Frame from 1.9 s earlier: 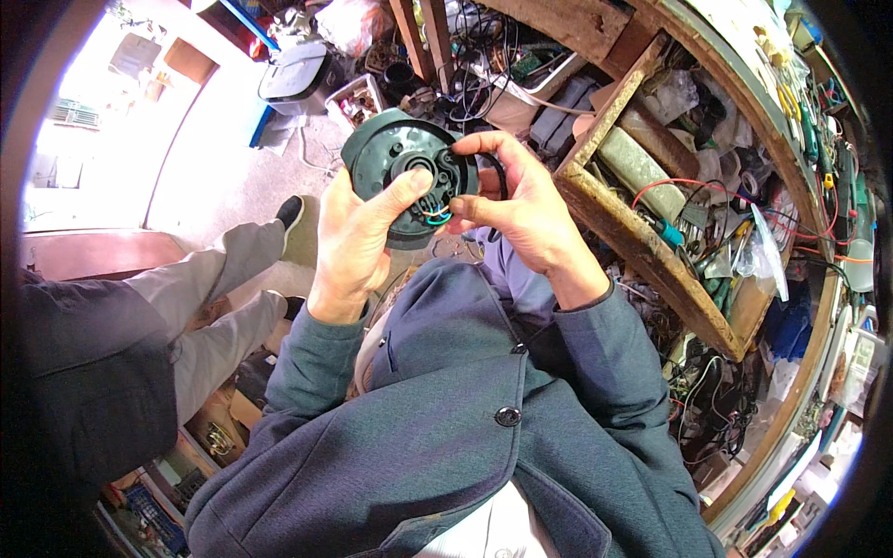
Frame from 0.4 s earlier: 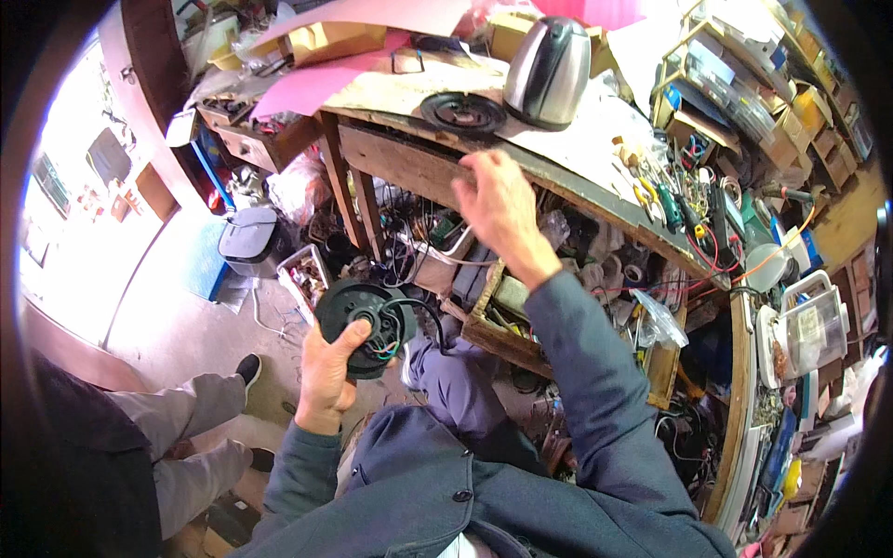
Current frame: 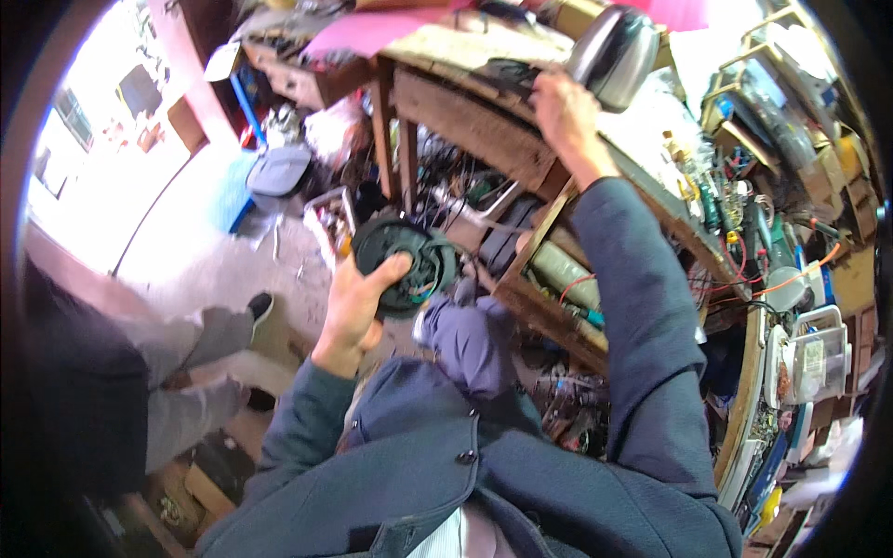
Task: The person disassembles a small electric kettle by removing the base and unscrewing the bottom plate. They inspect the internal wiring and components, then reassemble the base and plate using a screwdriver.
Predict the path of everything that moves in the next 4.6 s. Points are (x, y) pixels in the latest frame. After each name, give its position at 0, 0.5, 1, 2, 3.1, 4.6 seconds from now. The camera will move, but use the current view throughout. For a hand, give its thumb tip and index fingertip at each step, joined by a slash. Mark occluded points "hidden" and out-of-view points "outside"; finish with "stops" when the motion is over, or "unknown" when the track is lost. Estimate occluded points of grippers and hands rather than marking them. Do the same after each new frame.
black kettle base plate with cord: (402, 265) (400, 268) (416, 273) (443, 281) hidden hidden
round black base cover with center hole: (513, 78) (494, 229) (408, 274) (404, 298) (413, 280) (421, 290)
left hand: (400, 256)/(402, 238) (406, 263)/(402, 239) (410, 307)/(410, 258) (369, 293)/(430, 286) (392, 297)/(410, 278) (342, 294)/(390, 276)
right hand: (533, 94)/(537, 86) (517, 262)/(531, 196) (399, 334)/(367, 286) (428, 332)/(462, 265) (459, 305)/(473, 264) (455, 310)/(470, 272)

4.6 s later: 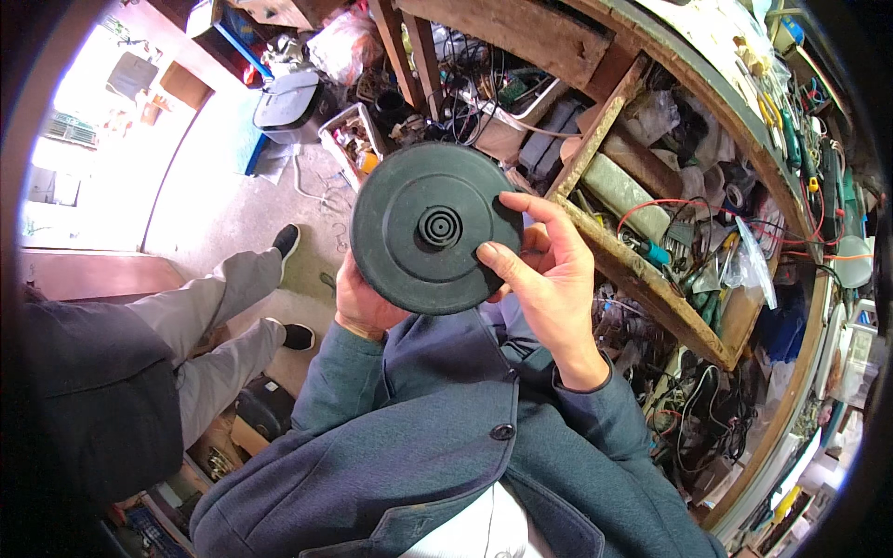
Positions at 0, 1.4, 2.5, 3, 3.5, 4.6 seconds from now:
round black base cover with center hole: (435, 227) (431, 228) (424, 226) (416, 237) (427, 230) (422, 239)
left hand: (345, 234)/(401, 206) (406, 255)/(416, 212) (395, 259)/(405, 214) (373, 268)/(395, 223) (396, 245)/(407, 211) unknown
right hand: (483, 251)/(503, 197) (480, 233)/(502, 191) (477, 239)/(492, 204) (461, 261)/(485, 213) (483, 238)/(493, 206) (477, 235)/(476, 213)

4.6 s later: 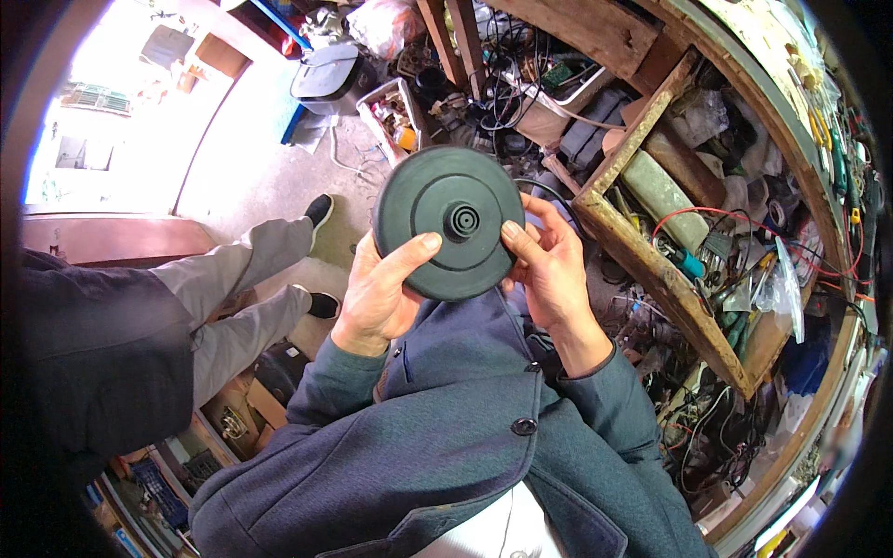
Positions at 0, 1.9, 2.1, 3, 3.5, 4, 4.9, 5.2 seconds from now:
black kettle base plate with cord: hidden (417, 211) (424, 209) (408, 181) (416, 149) (444, 163) (476, 151) (480, 152)
right hand: (505, 225)/(507, 201) (437, 262)/(421, 232) (434, 265)/(425, 236) (462, 264)/(439, 221) (561, 293)/(566, 285) (781, 87)/(778, 81) (522, 183)/(518, 172) (516, 183)/(507, 175)

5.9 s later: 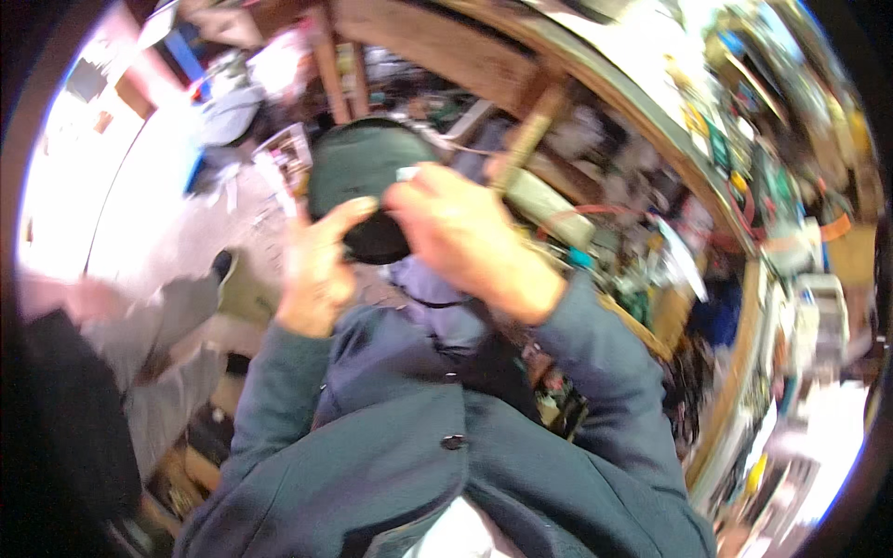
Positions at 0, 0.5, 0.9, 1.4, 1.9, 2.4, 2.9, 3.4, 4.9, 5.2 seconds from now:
black kettle base plate with cord: (374, 188) (365, 184) (384, 179) (398, 188) (401, 191) (397, 194) (381, 192) (384, 196) (403, 169) (415, 153)
teal-handled screwdriver: (579, 258) (579, 258) (579, 258) (582, 254) (463, 216) (446, 217) (403, 203) hidden (423, 168) (445, 157)
small silver screw: (382, 205) (374, 204) (400, 202) (416, 211) (420, 215) (409, 219) hidden hidden hidden hidden
left hand: (369, 205)/(356, 173) (349, 198)/(337, 167) (372, 194)/(359, 159) (389, 202)/(378, 172) (393, 205)/(380, 171) (392, 208)/(378, 175) (380, 211)/(369, 180) (373, 211)/(370, 185) (396, 176)/(389, 149) (411, 161)/(404, 130)
right hand: (408, 219)/(406, 208) (495, 216)/(502, 206) (580, 271)/(585, 250) (595, 258)/(592, 242) (471, 231)/(473, 198) (453, 232)/(452, 200) (400, 226)/(390, 155) (408, 220)/(375, 159) (415, 186)/(395, 117) (437, 175)/(429, 101)

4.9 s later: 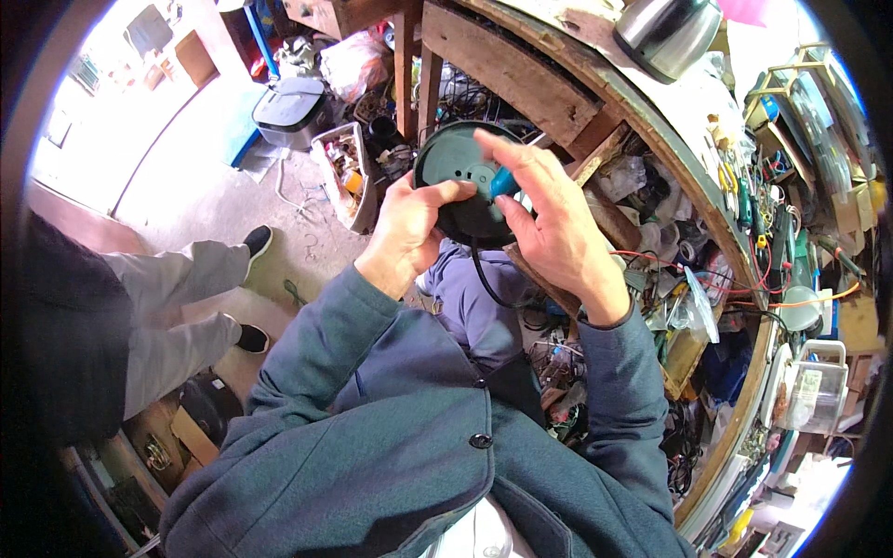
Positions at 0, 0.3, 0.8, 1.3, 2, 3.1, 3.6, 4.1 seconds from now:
black kettle base plate with cord: (473, 183) (488, 171) (621, 184) (621, 223) (615, 231) (598, 216) stops
teal-handled screwdriver: (502, 184) (523, 179) (661, 213) (651, 249) (643, 249) (637, 242) (633, 241) (650, 242)
left hand: (467, 187)/(462, 163) (485, 177)/(481, 149) (615, 191)/(611, 163) (618, 229)/(617, 207) (614, 232)/(615, 211) (590, 211)/(596, 183) stops
right hand: (489, 199)/(486, 135) (510, 193)/(518, 128) (640, 215)/(683, 178) (636, 250)/(669, 217) (632, 257)/(669, 221) (623, 244)/(659, 220) (628, 253)/(656, 223) (630, 251)/(657, 217)

